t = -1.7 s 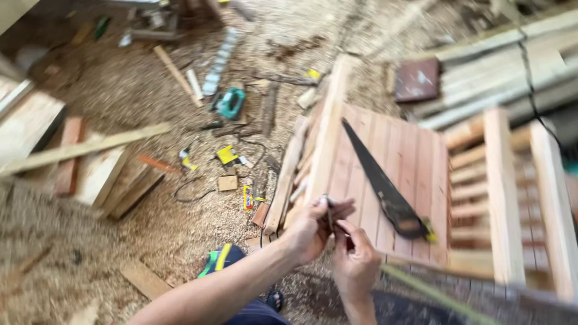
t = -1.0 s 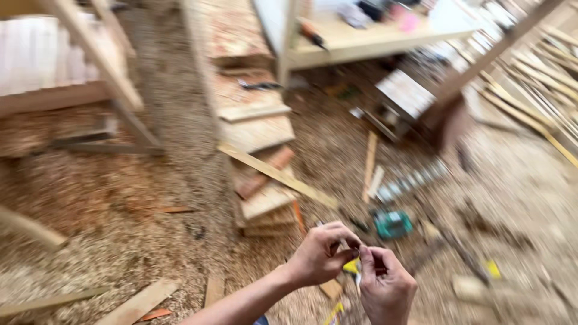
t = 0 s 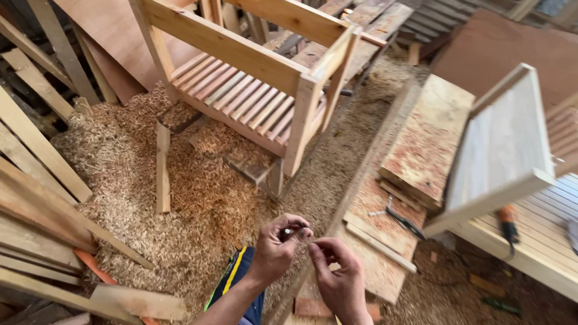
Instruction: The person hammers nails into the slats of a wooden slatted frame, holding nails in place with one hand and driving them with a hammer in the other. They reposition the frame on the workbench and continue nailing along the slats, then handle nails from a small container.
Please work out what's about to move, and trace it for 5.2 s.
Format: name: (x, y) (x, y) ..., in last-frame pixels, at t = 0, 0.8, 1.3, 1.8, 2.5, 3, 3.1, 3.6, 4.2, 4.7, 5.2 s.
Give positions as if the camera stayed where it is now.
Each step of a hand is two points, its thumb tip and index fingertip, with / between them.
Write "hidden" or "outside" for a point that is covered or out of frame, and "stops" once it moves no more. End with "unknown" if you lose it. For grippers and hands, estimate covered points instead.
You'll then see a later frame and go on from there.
claw hammer with dark handle: hidden (326, 31) (326, 73) (312, 91) (354, 14) (272, 74) (257, 96) (235, 121) (211, 94) (202, 96) (209, 99)
bunch of nails with small metal punch: (289, 233) (350, 99) (355, 77) (357, 67) (278, 42) (208, 114) (204, 131) (192, 122) (193, 117) (193, 119) (187, 127)
left hand: (306, 230)/(308, 228) (358, 84)/(361, 86) (364, 71)/(366, 71) (362, 61)/(360, 63) (290, 26)/(291, 32) (213, 106)/(214, 103) (211, 123)/(211, 120) (195, 117)/(194, 115) (197, 115)/(196, 111) (197, 114)/(197, 112) (192, 118)/(191, 125)
right hand: (311, 247)/(312, 244) (378, 89)/(373, 90) (336, 76)/(334, 78) (320, 98)/(317, 96) (346, 39)/(343, 35) (273, 112)/(262, 86) (258, 123)/(251, 106) (235, 139)/(237, 137) (218, 116)/(222, 117) (205, 113)/(211, 115) (210, 110)/(219, 116)

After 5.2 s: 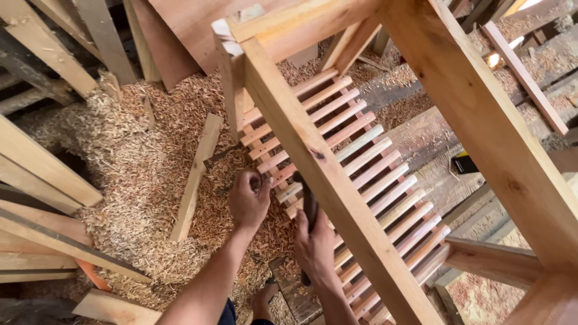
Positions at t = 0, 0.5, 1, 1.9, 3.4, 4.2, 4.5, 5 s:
claw hammer with dark handle: (310, 212) (314, 220) (300, 202) (309, 202) (301, 192) (289, 192) (295, 195) (298, 185)
bunch of nails with small metal punch: (257, 184) (267, 192) (267, 192) (264, 186) (253, 175) (256, 198) (260, 187) (250, 162)
left hand: (268, 177)/(264, 179) (274, 185)/(269, 185) (273, 180)/(270, 182) (274, 184)/(261, 177) (257, 166)/(253, 162) (245, 178)/(260, 167) (258, 184)/(260, 175) (266, 155)/(267, 153)
right hand: (301, 212)/(307, 209) (304, 220)/(317, 211) (294, 208)/(298, 204) (301, 195)/(306, 186) (296, 195)/(301, 197) (266, 200)/(283, 192) (273, 194)/(288, 192) (284, 175)/(291, 183)

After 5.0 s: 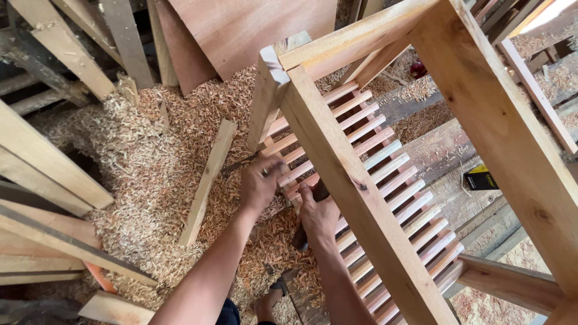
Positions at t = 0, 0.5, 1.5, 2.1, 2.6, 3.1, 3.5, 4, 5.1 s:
claw hammer with dark handle: (316, 197) (317, 202) (320, 205) (318, 199) (319, 201) (302, 184) (319, 194) (313, 186) (316, 212)
bunch of nails with small metal punch: (267, 172) (277, 165) (267, 176) (267, 178) (266, 177) (267, 178) (264, 176) (262, 172) (250, 191)
left hand: (283, 166)/(284, 164) (282, 160)/(284, 158) (271, 166)/(272, 169) (272, 169)/(274, 171) (272, 164)/(271, 169) (272, 169)/(277, 174) (271, 167)/(265, 162) (271, 166)/(258, 160) (254, 183)/(262, 182)
right hand: (302, 186)/(308, 194) (314, 188)/(312, 197) (317, 195)/(318, 198) (315, 193)/(310, 202) (312, 193)/(310, 194) (297, 195)/(300, 193) (312, 186)/(312, 182) (304, 184)/(305, 186) (312, 209)/(310, 221)

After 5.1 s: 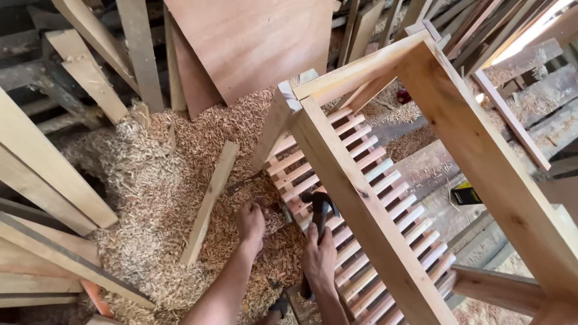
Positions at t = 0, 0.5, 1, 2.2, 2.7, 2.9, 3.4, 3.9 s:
claw hammer with dark handle: (318, 227) (324, 241) (320, 215) (314, 198) (320, 213) (317, 210) (310, 194) (300, 180)
bunch of nails with small metal punch: (254, 209) (276, 205) (277, 188) (280, 189) (268, 179) stops
left hand: (257, 201)/(264, 200) (274, 208)/(276, 195) (274, 190)/(272, 190) (270, 197)/(273, 189) (264, 185)/(264, 185) (267, 182)/(266, 181) (263, 181)/(265, 177) (262, 184)/(264, 184)
right hand: (314, 225)/(312, 236) (322, 240)/(317, 251) (318, 219)/(315, 225) (308, 200)/(307, 197) (318, 210)/(321, 211) (315, 208)/(312, 216) (307, 193)/(307, 196) (296, 192)/(297, 194)

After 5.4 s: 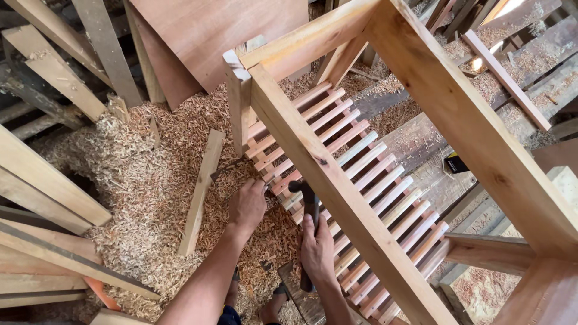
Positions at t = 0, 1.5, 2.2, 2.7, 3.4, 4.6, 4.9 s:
claw hammer with dark handle: (310, 217) (319, 225) (315, 208) (305, 197) (328, 248) (315, 225) (333, 249)
bunch of nails with small metal punch: (266, 186) (274, 192) (274, 188) (272, 187) (280, 206) (283, 207) (284, 217)
left hand: (263, 188)/(262, 187) (269, 193)/(267, 194) (266, 194)/(271, 189) (268, 199)/(276, 186) (275, 211)/(275, 208) (272, 212)/(279, 206) (281, 218)/(280, 219)
right hand: (309, 218)/(305, 224) (320, 221)/(320, 219) (310, 206)/(307, 203) (301, 201)/(306, 199) (329, 244)/(324, 245) (312, 229)/(315, 220) (334, 251)/(328, 251)

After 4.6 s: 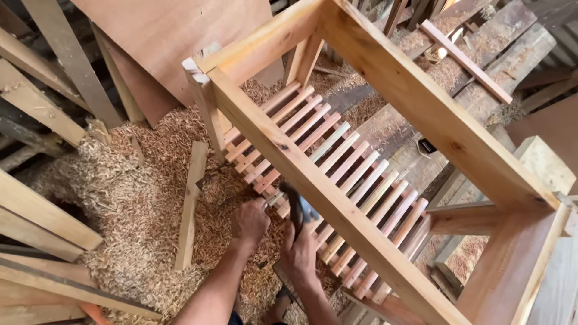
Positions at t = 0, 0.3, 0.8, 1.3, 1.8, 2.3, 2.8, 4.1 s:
claw hammer with dark handle: (296, 215) (318, 236) (315, 238) (310, 228) (307, 222) (331, 262) (323, 245) (335, 262)
bunch of nails with small metal punch: (267, 204) (270, 213) (275, 216) (276, 217) (276, 217) (286, 233) (284, 227) (292, 240)
left hand: (257, 210)/(264, 203) (266, 215)/(267, 216) (273, 217)/(272, 214) (277, 219)/(273, 220) (274, 217)/(272, 219) (283, 235)/(283, 235) (281, 230)/(283, 228) (292, 241)/(293, 241)
right hand: (294, 218)/(297, 210) (318, 237)/(314, 239) (311, 246)/(312, 241) (306, 238)/(310, 223) (304, 232)/(306, 218) (329, 262)/(327, 270) (320, 255)/(318, 252) (336, 259)/(334, 257)

